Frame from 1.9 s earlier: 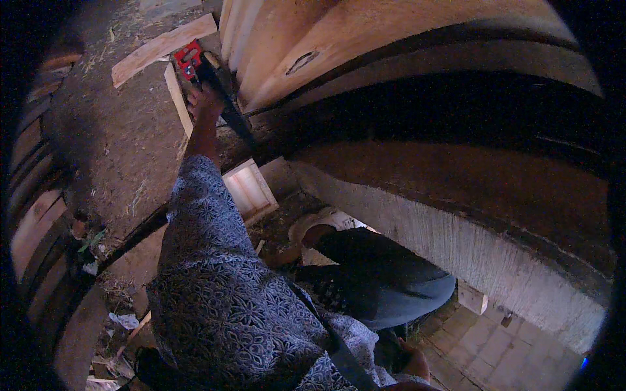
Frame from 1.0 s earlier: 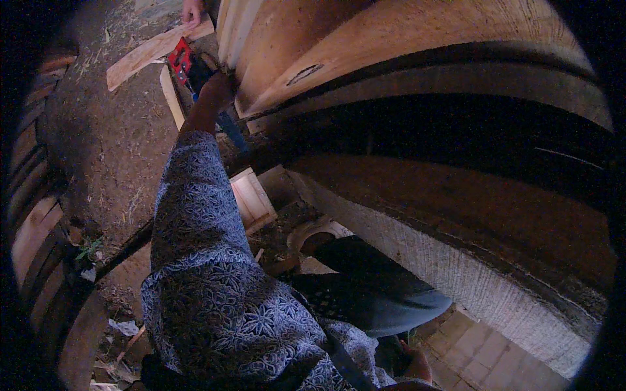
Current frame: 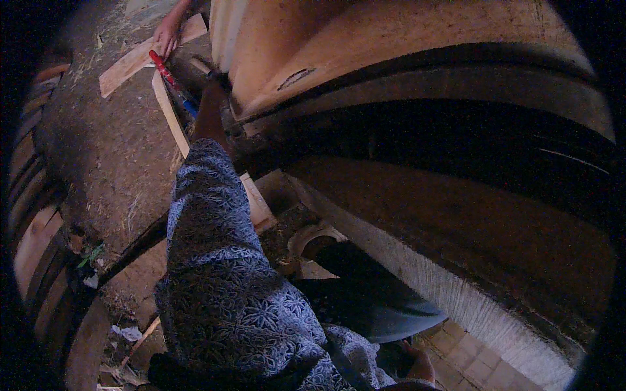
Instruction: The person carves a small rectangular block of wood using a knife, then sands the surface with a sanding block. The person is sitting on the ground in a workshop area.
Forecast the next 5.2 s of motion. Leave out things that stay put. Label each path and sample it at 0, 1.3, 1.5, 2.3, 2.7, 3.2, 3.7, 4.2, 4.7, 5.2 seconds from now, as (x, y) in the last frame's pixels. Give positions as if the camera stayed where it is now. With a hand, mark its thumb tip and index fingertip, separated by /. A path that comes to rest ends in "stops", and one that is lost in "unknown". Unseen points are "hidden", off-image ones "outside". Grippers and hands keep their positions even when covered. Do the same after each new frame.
curved knife with wooden handle: (207, 71) (206, 71) (199, 74) outside (452, 388) (437, 361) (448, 357) (448, 354) (428, 341) (420, 329)
small pale rectangular wooden box: hidden hidden hidden (405, 282) (405, 282) (405, 282) (390, 263) (396, 273) (386, 275) (383, 267)
left hand: (227, 82)/(221, 78) (222, 80)/(212, 86) (219, 78)/(214, 73) (351, 309)/(374, 308) (435, 330)/(434, 329) (392, 263)/(392, 262) (381, 265)/(363, 257) (404, 267)/(395, 255) (408, 277)/(398, 266) (408, 266)/(392, 256)
right hand: (399, 344)/(391, 346) (412, 344)/(403, 347) (412, 345)/(402, 348) (440, 327)/(424, 312) (416, 360)/(422, 341) (431, 344)/(424, 341) (436, 333)/(429, 328) (440, 326)/(430, 322) (418, 318)/(412, 316) (390, 298)/(396, 300)

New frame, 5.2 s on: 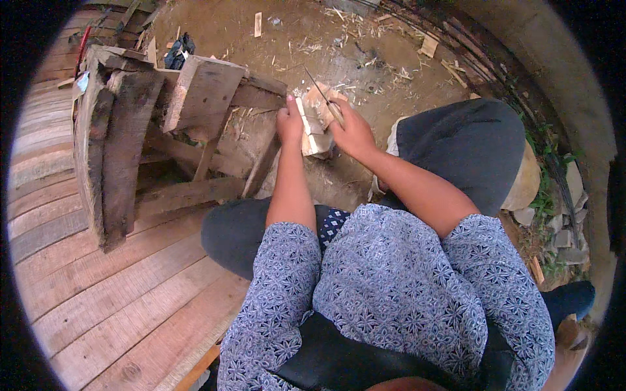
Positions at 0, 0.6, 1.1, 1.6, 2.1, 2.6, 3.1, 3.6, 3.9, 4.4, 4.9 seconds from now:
curved knife with wooden handle: (326, 99) (328, 121) (320, 119) (318, 101) (330, 123) (324, 114) (321, 98) (327, 117) (325, 112) (322, 114) (329, 120)
left hand: (291, 97)/(298, 113) (292, 98)/(307, 109) (293, 99)/(309, 108) (294, 96)/(308, 108) (293, 97)/(309, 108) (292, 98)/(309, 108) (293, 97)/(310, 107) (293, 98)/(309, 108) (279, 105)/(301, 106) (285, 111)/(292, 105) (312, 115)/(294, 103)
right hand: (333, 121)/(338, 98) (333, 134)/(332, 120) (329, 130)/(322, 116) (330, 122)/(325, 107) (334, 129)/(332, 119) (331, 124)/(329, 116) (333, 121)/(328, 109) (333, 127)/(332, 118) (332, 124)/(331, 114) (327, 128)/(327, 117) (336, 132)/(330, 118)

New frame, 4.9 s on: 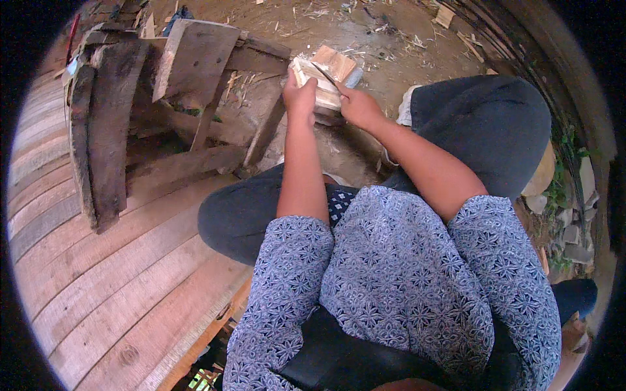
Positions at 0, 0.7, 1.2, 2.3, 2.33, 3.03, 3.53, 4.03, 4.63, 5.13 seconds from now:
curved knife with wooden handle: (335, 85) (337, 82) (339, 83) (338, 82) (338, 82) (352, 78) (335, 85) stops
small pale rectangular wooden box: (319, 86) (322, 81) (323, 79) (319, 82) (319, 83) (319, 89) (329, 96) stops
left hand: (317, 79)/(297, 67) (322, 77)/(303, 61) (323, 76)/(309, 63) (314, 74)/(301, 63) (314, 74)/(301, 62) (319, 83)/(292, 72) (327, 71)/(315, 72) (301, 69)/(305, 75) stops
right hand: (343, 98)/(337, 83) (344, 91)/(337, 79) (345, 91)/(340, 81) (344, 91)/(336, 81) (344, 91)/(336, 80) (357, 71)/(353, 71) (341, 92)/(337, 83) (342, 87)/(342, 86) stops

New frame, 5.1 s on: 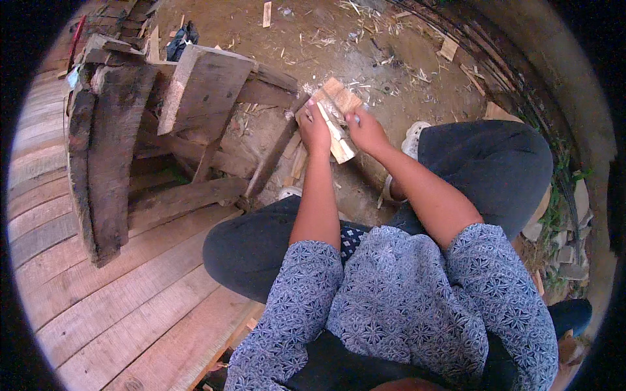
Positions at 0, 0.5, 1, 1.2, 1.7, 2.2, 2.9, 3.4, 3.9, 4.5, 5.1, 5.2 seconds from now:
curved knife with wooden handle: (342, 121) (342, 124) (338, 110) (340, 113) (338, 97) (338, 87) (346, 112) (338, 102) (341, 114) (358, 98) (354, 108) (354, 107)
small pale rectangular wooden box: (335, 134) (333, 132) (320, 128) (319, 122) (321, 120) (323, 118) (327, 117) (328, 115) (327, 114) (324, 131) (337, 127) (338, 127)
left hand: (309, 101)/(308, 108) (311, 100)/(306, 113) (322, 94)/(309, 104) (316, 89)/(303, 97) (313, 87)/(300, 95) (315, 89)/(302, 96) (318, 88)/(306, 97) (319, 84)/(306, 92) (315, 84)/(305, 91) (289, 108)/(293, 123) (300, 108)/(296, 123) (300, 108)/(297, 124)
right hand: (348, 120)/(350, 119) (350, 126)/(348, 125) (342, 121)/(345, 111) (345, 122)/(346, 112) (351, 115)/(349, 104) (346, 113)/(345, 97) (349, 116)/(347, 103) (347, 119)/(348, 102) (346, 125)/(347, 112) (361, 101)/(363, 96) (365, 118)/(361, 110) (365, 114)/(361, 108)

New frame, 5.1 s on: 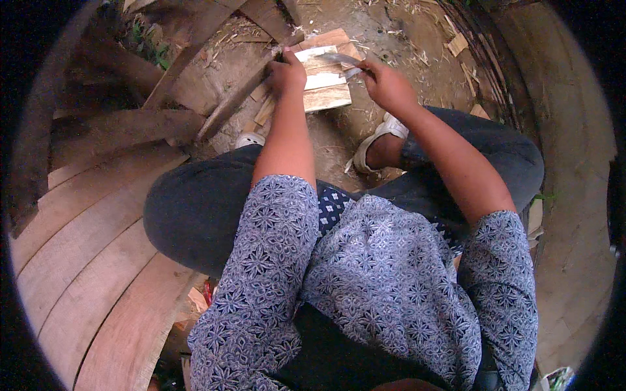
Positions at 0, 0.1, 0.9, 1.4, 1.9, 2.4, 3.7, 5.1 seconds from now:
curved knife with wooden handle: (353, 63) (354, 62) (348, 51) (420, 28) (344, 52) (398, 31) (444, 43) (403, 31)
small pale rectangular wooden box: (321, 79) (322, 79) (329, 68) (330, 68) (330, 68) (326, 71) stops
right hand: (363, 76)/(360, 67) (365, 73)/(361, 65) (361, 61)/(358, 54) (409, 31)/(413, 29) (351, 59)/(351, 52) (399, 33)/(400, 30) (427, 39)/(432, 41) (404, 32)/(407, 34)

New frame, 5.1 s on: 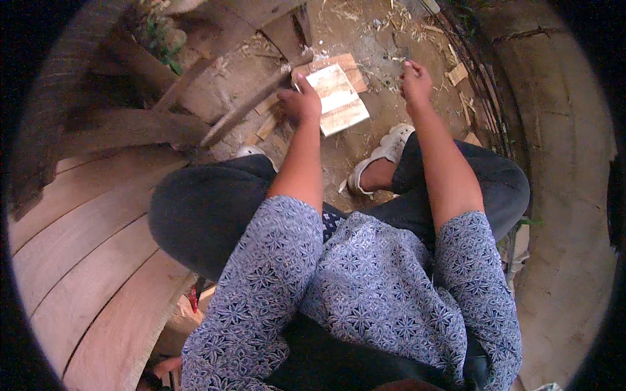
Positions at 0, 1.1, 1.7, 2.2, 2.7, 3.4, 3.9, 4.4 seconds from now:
curved knife with wooden handle: (406, 61) (481, 53) (399, 13) outside outside outside outside (507, 19)
small pale rectangular wooden box: (334, 99) (335, 12) outside outside (318, 11) (362, 53) (384, 78) (393, 73)
left hand: (302, 74)/(287, 92) (381, 79)/(338, 25) (368, 46)/outside (354, 28)/outside (344, 39)/outside (335, 70)/(324, 4) (388, 123)/(358, 43) (385, 129)/(406, 88)
right hand: (407, 63)/(409, 64) (498, 115)/(487, 57) (440, 64)/(421, 26) outside (426, 54)/(409, 23) (481, 4)/outside (442, 65)/outside (509, 73)/outside

